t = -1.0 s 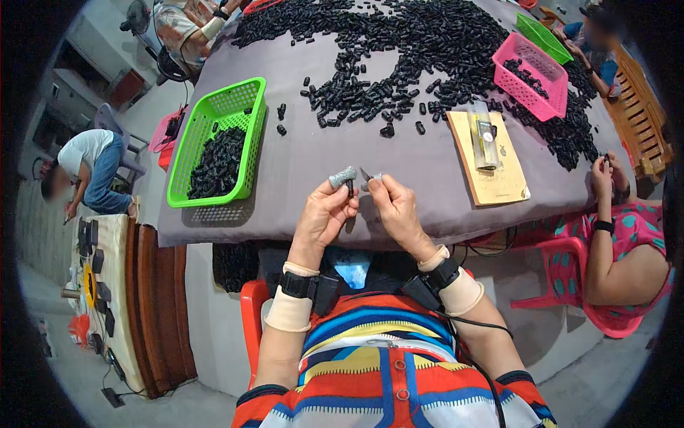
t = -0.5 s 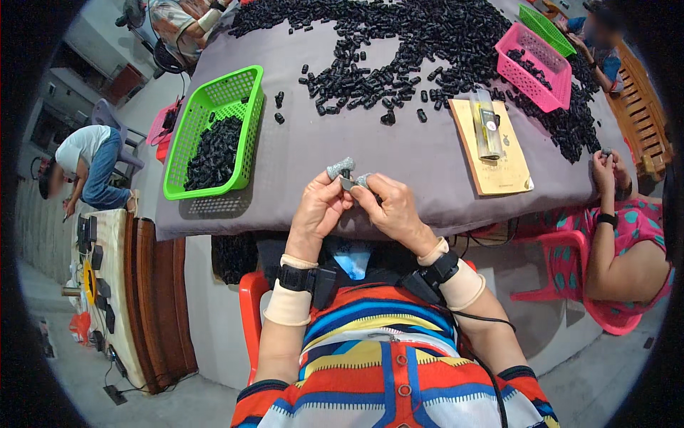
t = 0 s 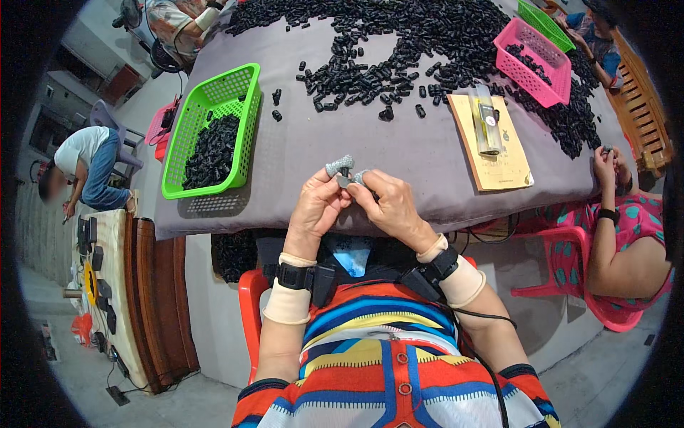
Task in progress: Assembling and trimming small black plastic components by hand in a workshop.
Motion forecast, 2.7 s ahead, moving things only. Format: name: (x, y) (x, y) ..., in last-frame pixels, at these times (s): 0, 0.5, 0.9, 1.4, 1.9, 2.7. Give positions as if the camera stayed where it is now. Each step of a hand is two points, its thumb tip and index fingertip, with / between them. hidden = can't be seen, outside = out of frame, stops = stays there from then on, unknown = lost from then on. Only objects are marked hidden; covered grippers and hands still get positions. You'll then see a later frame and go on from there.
left hand: (339, 178)/(345, 163) (339, 176)/(345, 162) (341, 174)/(348, 162) (339, 178)/(346, 167) (335, 174)/(343, 162) (258, 145)/(257, 132)

